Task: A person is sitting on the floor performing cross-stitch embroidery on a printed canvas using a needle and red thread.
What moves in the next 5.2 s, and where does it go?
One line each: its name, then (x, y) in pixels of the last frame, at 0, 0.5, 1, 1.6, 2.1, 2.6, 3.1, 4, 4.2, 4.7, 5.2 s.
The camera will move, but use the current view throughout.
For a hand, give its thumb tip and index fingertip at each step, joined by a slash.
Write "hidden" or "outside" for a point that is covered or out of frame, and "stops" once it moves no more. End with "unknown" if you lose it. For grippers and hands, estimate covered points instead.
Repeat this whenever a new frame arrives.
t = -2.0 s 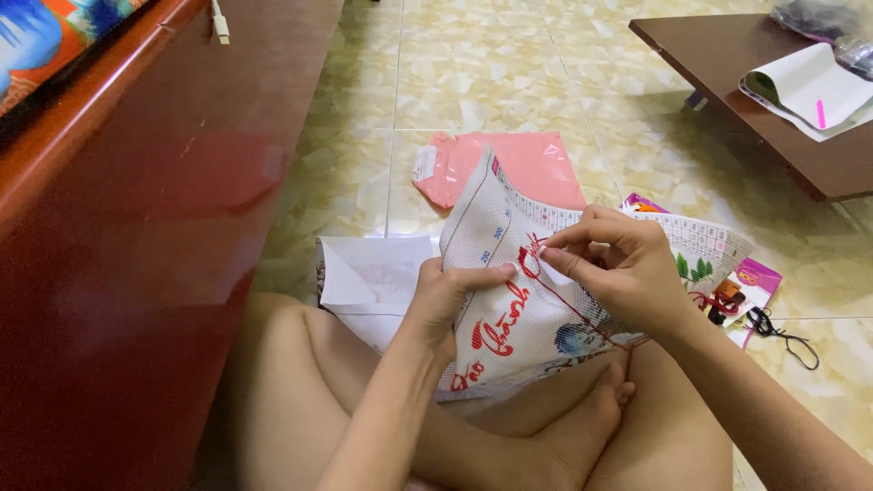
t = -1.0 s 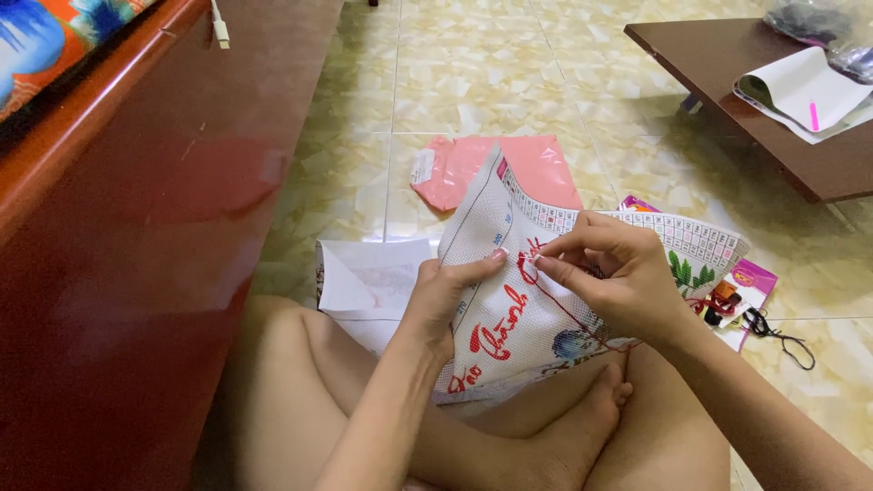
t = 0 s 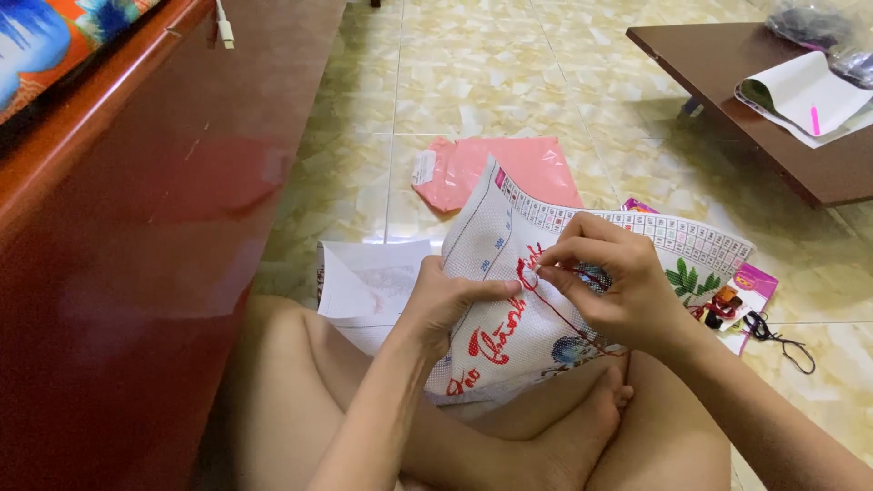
printed cross-stitch canvas: (539, 322) (538, 323) (537, 322) (531, 325) (538, 328) (538, 331) (541, 349) (549, 355) (533, 352) (526, 347) (524, 351)
needle with red thread: (536, 269) (533, 271) (532, 270) (525, 274) (533, 269) (532, 271) (534, 298) (527, 286) (524, 290) (511, 289) (506, 286)
left hand: (530, 282)/(482, 263) (533, 280)/(477, 261) (531, 280)/(479, 263) (535, 280)/(505, 279) (535, 284)/(501, 273) (534, 290)/(489, 264) (512, 312)/(490, 268) (550, 326)/(456, 313) (497, 304)/(475, 316) (482, 292)/(491, 303) (498, 303)/(494, 300)
right hand: (544, 270)/(537, 271) (544, 268)/(536, 271) (542, 268)/(533, 274) (534, 266)/(533, 278) (543, 261)/(543, 269) (539, 262)/(535, 273) (535, 297)/(535, 305) (530, 291)/(526, 286) (528, 295)/(524, 292) (518, 291)/(517, 297) (515, 282)/(509, 288)

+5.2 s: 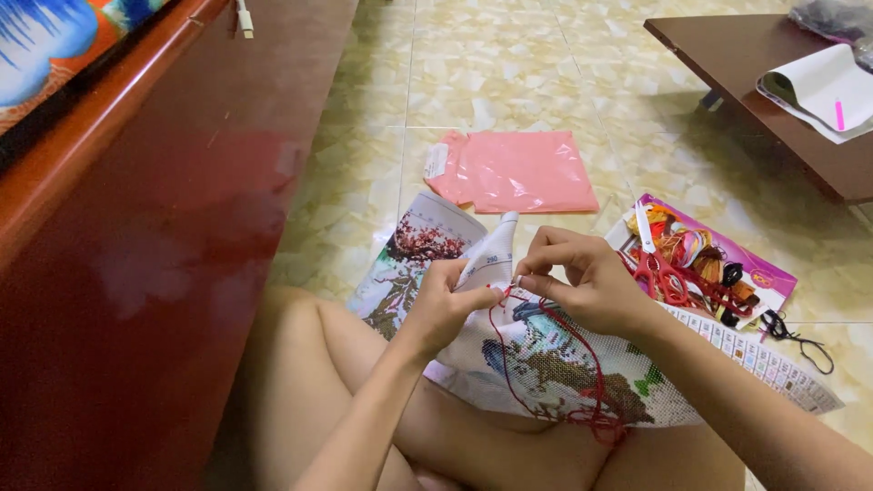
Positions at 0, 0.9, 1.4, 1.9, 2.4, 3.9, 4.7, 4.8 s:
needle with red thread: (514, 284) (521, 291) (523, 294) (524, 294) stops
left hand: (507, 300)/(502, 297) (511, 302)/(506, 295) (512, 306)/(509, 300) (513, 305)/(511, 300) (514, 311)/(510, 306) (519, 296)/(516, 286) (514, 299)/(514, 292) (514, 301)/(512, 294)
right hand: (523, 279)/(518, 286) (532, 283)/(518, 286) (534, 284)/(519, 291) (534, 284)/(519, 291) (532, 297)/(521, 301) (535, 294)/(523, 287) stops

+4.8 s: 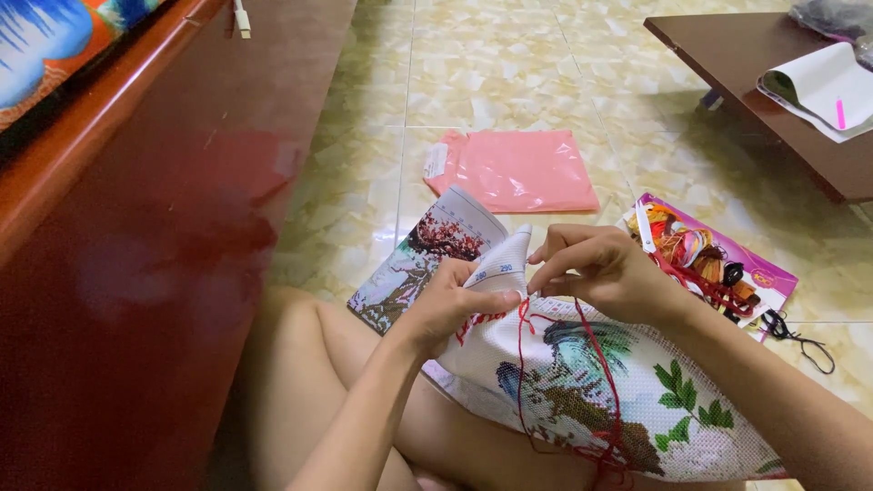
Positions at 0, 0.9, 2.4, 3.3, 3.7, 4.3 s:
printed cross-stitch canvas: (539, 357) (540, 370) (544, 364) (554, 361) (556, 366) (522, 302)
needle with red thread: (529, 295) (536, 306) (536, 293) (511, 286) (520, 287) (706, 263)
left hand: (514, 299)/(512, 292) (515, 312)/(518, 299) (524, 293)/(518, 280) (504, 283)/(498, 284) (513, 279)/(508, 278) (415, 263)/(426, 263)
right hand: (538, 288)/(530, 294) (541, 298)/(531, 304) (538, 295)/(533, 292) (523, 276)/(509, 300) (516, 270)/(513, 280) (719, 259)/(709, 260)

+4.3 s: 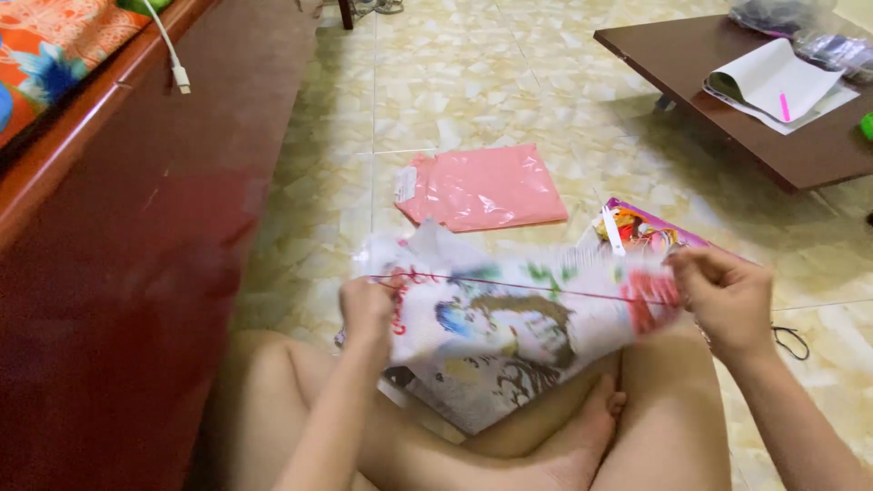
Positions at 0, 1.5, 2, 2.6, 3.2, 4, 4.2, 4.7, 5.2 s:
printed cross-stitch canvas: (498, 316) (522, 329) (519, 341) (520, 348) (522, 357) stops
needle with red thread: (668, 265) (538, 280) (535, 262) (521, 247) (501, 293) (500, 293) (504, 290) stops
left hand: (389, 286)/(400, 285) (445, 244)/(447, 272) (474, 257)/(473, 282) (486, 279)/(478, 289) (486, 287)/(482, 300) (502, 304)/(490, 303) (494, 294)/(486, 303) stops
right hand: (680, 259)/(670, 261) (543, 283)/(547, 278) (534, 260)/(536, 273) (528, 251)/(518, 248) (510, 283)/(501, 292) (510, 281)/(502, 290) (513, 278)/(506, 284) (517, 282)/(512, 294) (517, 281)/(514, 294)

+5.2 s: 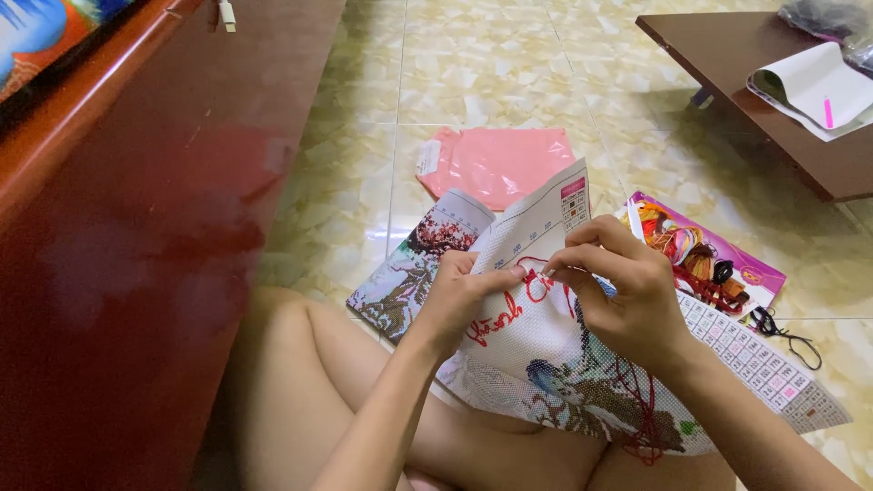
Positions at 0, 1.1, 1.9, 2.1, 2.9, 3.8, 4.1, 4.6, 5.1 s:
printed cross-stitch canvas: (546, 341) (546, 342) (545, 351) (545, 354) (541, 356) (543, 353) (531, 359) (466, 286) (543, 316)
needle with red thread: (544, 273) (546, 275) (540, 279) (540, 282) (539, 287) (515, 289) (501, 250) (858, 267) (541, 244)
left hand: (519, 271)/(516, 282) (520, 265)/(517, 281) (521, 290)/(516, 293) (518, 295)/(514, 293) (518, 297)/(516, 291) (518, 291)/(504, 286) (523, 290)/(504, 291) (348, 264)/(335, 268) (475, 261)/(461, 266)
right hand: (555, 261)/(551, 273) (558, 261)/(550, 273) (543, 282)/(539, 284) (536, 286)/(532, 290) (530, 288)/(528, 289) (520, 286)/(517, 283) (508, 229)/(501, 258) outside/(853, 268) (549, 241)/(540, 242)

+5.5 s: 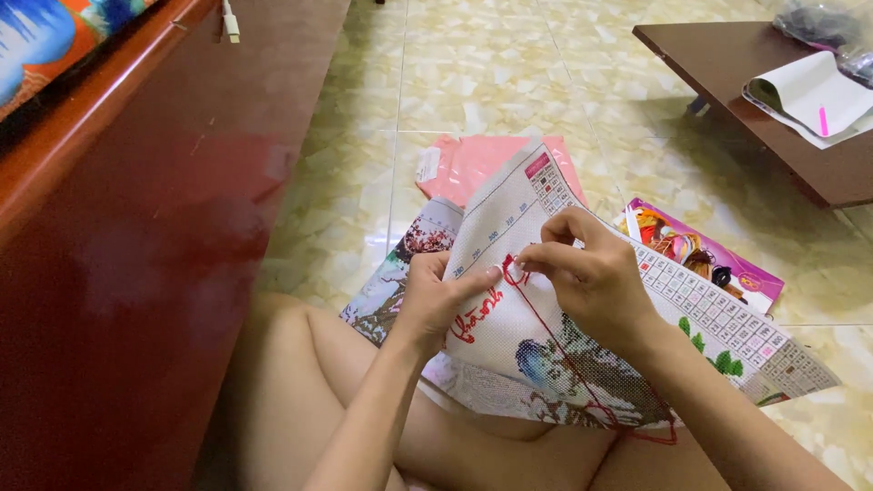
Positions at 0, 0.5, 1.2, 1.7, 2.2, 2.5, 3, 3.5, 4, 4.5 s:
printed cross-stitch canvas: (546, 327) (543, 328) (543, 332) (543, 336) (541, 347) (541, 350) (540, 351) (540, 352) (537, 352) (539, 345)
needle with red thread: (517, 263) (516, 265) (516, 268) (518, 274) (528, 278) (531, 279) (532, 279) (531, 280) (527, 282) (514, 270)
left hand: (500, 272)/(489, 271) (501, 274)/(489, 273) (504, 277)/(492, 275) (503, 269)/(495, 281) (516, 270)/(510, 280) (515, 280)/(509, 283) (514, 283)/(509, 281) (516, 284)/(509, 282) (511, 282)/(506, 283) (504, 280)/(493, 279)
right hand: (527, 250)/(521, 261) (529, 249)/(521, 257) (531, 253)/(521, 259) (523, 262)/(520, 269) (526, 276)/(518, 278) (523, 277)/(516, 282) (521, 276)/(515, 282) (519, 280)/(520, 283) (518, 282)/(517, 281) (512, 278)/(513, 262)

